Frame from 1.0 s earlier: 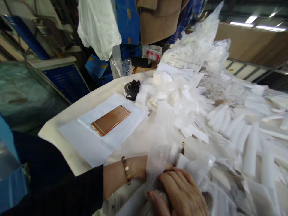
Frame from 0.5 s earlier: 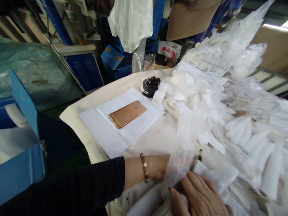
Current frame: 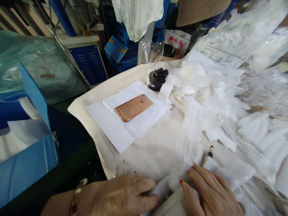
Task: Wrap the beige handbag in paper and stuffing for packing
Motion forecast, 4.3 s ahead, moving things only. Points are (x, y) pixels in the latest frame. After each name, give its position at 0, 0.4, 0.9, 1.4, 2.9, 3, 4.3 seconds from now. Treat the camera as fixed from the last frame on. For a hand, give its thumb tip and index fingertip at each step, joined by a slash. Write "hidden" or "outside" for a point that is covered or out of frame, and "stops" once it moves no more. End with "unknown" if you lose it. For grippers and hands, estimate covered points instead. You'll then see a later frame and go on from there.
beige handbag: (184, 203) (186, 200) (189, 201) (194, 196) (191, 199) (191, 200) outside
translucent tissue paper strip: (189, 139) (168, 152) (168, 151) (170, 148) (156, 148) (156, 147) (173, 139)
right hand: (187, 190)/(183, 173) (186, 187)/(183, 169) (188, 182)/(183, 171) (191, 180)/(187, 178) (193, 187)/(184, 178) (193, 187)/(184, 178) (193, 190)/(190, 183)

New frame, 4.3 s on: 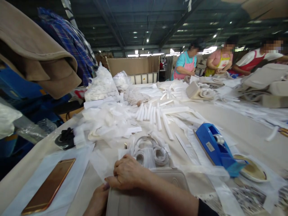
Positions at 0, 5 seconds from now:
beige handbag: (146, 193) (142, 155)
translucent tissue paper strip: (102, 166) (100, 135)
left hand: (119, 185)/(120, 179) (98, 169)/(106, 156)

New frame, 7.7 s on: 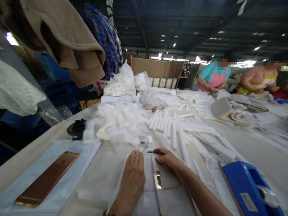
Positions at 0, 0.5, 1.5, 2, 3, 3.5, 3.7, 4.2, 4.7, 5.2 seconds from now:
beige handbag: (153, 189) (153, 188) (155, 194) (154, 196) (156, 207) (154, 211) (153, 211) (154, 211) (153, 206) (154, 208)
left hand: (135, 165)/(141, 154) (136, 165)/(141, 154) (135, 165)/(141, 155) (137, 165)/(141, 155) (138, 192)/(140, 163) (133, 180)/(136, 165) (132, 179)/(135, 163) stops
right hand: (157, 161)/(152, 153) (155, 159)/(150, 154) (156, 153)/(154, 157) (160, 155)/(158, 160) (176, 196)/(175, 176) (176, 179)/(178, 179) (175, 184)/(178, 183) (175, 185)/(180, 184) (202, 200)/(198, 195) (188, 188)/(189, 199)

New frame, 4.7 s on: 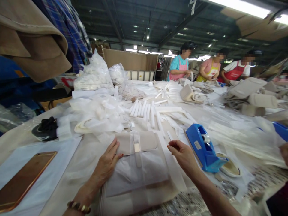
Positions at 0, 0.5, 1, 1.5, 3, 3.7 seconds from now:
right hand: (168, 147)/(167, 147) (161, 146)/(162, 152) (158, 146)/(157, 147) (158, 146)/(160, 150) (162, 168)/(165, 164) (163, 183)/(159, 172)

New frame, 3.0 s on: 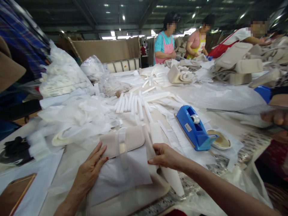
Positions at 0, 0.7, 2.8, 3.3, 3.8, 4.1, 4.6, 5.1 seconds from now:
beige handbag: (125, 168) (127, 167) (125, 156) (125, 164) (128, 164) (130, 168) (136, 160) (135, 156)
white foam padding piece: (166, 165) (166, 165) (166, 165) (166, 165) (166, 165) (166, 165) (166, 165) (181, 153)
left hand: (108, 157)/(106, 146) (107, 157)/(106, 147) (107, 160)/(108, 146) (107, 156)/(107, 147) (119, 154)/(121, 143) (158, 152)/(159, 155) (152, 153)/(154, 155) (150, 151)/(153, 157)
right hand: (150, 164)/(154, 159) (153, 180)/(150, 167) unknown

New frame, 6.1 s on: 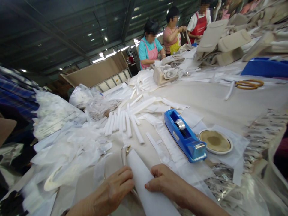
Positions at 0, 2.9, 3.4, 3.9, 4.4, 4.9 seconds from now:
beige handbag: (104, 189) hidden (100, 177) (102, 186) (100, 189) (97, 186)
white foam padding piece: (149, 189) (139, 178) (143, 186) (151, 193) (150, 194) (144, 185)
right hand: (148, 190)/(154, 184) (134, 173)/(135, 172) (131, 172)/(131, 170) (130, 169)/(135, 169) (131, 175)/(131, 169) (130, 180)/(129, 178)

